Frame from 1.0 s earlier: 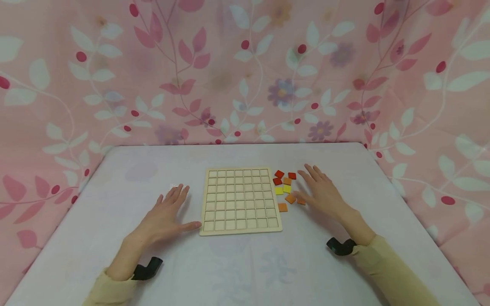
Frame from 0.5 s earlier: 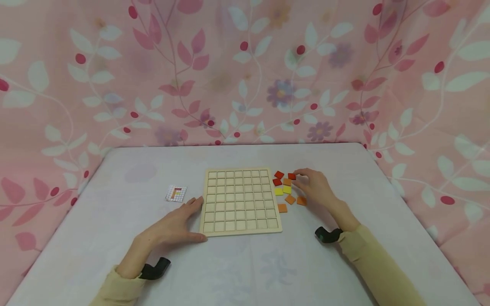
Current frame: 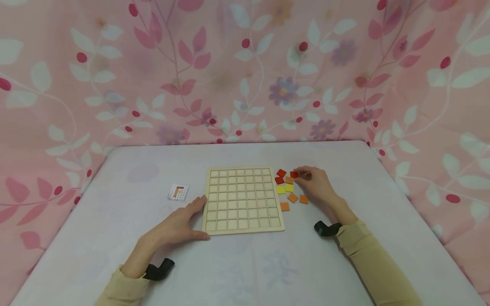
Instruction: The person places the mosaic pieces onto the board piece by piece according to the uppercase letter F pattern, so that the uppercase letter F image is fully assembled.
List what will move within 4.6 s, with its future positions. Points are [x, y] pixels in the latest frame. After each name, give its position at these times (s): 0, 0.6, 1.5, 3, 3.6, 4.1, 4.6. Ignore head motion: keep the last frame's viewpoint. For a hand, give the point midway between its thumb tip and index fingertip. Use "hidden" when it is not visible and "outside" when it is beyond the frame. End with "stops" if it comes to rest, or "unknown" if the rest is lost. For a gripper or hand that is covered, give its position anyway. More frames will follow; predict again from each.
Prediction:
red square mosaic tile: [294, 174] [296, 176] [295, 175] [250, 173] [250, 177] stops
right hand: [293, 177] [296, 177] [295, 175] [251, 173] [250, 177] stops

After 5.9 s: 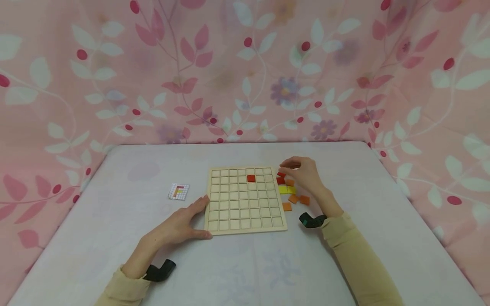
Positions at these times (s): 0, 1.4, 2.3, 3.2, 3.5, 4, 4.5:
red square mosaic tile: [282, 174] [282, 172] [283, 171] [283, 169] [280, 169] [270, 169] [253, 171]
right hand: [279, 168] [283, 173] [284, 173] [284, 170] [282, 169] [271, 170] [255, 171]

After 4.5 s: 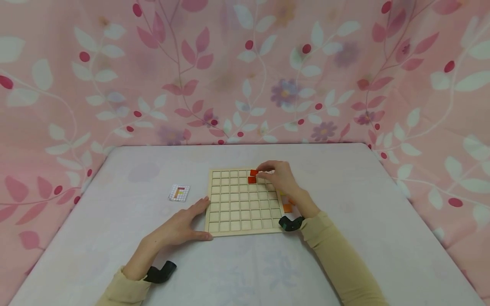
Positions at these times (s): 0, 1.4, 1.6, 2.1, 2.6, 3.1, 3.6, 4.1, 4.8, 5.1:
red square mosaic tile: [253, 173] [243, 180] stops
right hand: [255, 172] [243, 178] [243, 178] [243, 179] [243, 179] [243, 179] [253, 169] [276, 170] [283, 176] [282, 180]

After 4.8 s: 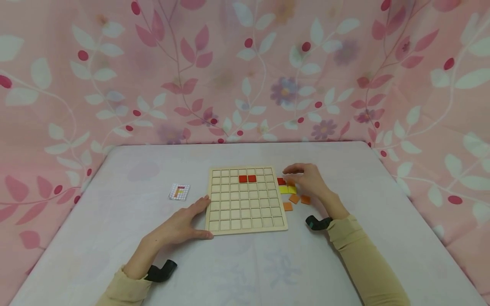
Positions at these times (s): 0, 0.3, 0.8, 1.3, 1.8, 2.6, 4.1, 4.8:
red square mosaic tile: [281, 181] [281, 181] [281, 181] [281, 181] [281, 181] [280, 177] [240, 176] [233, 179]
right hand: [283, 175] [282, 179] [281, 181] [281, 181] [281, 181] [282, 177] [240, 175] [232, 178]

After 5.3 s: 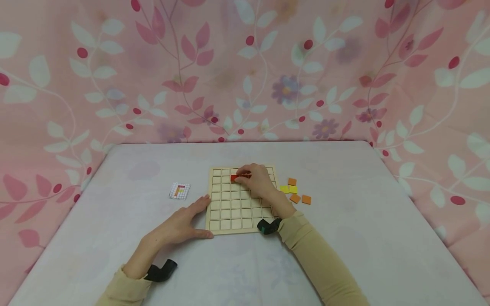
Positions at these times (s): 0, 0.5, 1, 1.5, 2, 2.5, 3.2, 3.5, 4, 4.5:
right hand: [233, 177] [234, 178] [233, 178] [233, 178] [237, 172] [273, 171] [298, 178] [297, 181] stops

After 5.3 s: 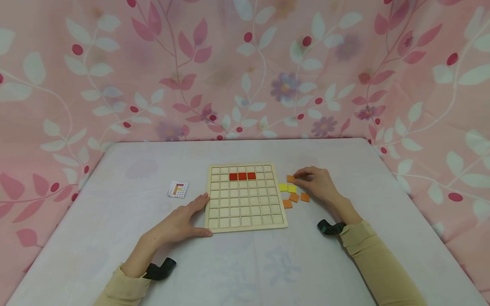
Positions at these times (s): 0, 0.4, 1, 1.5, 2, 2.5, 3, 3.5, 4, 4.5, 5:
orange square mosaic tile: [291, 178] [291, 179] [287, 176] [274, 177] [256, 178] [239, 181] [233, 184] stops
right hand: [293, 180] [293, 180] [290, 177] [276, 177] [258, 179] [240, 181] [234, 185] stops

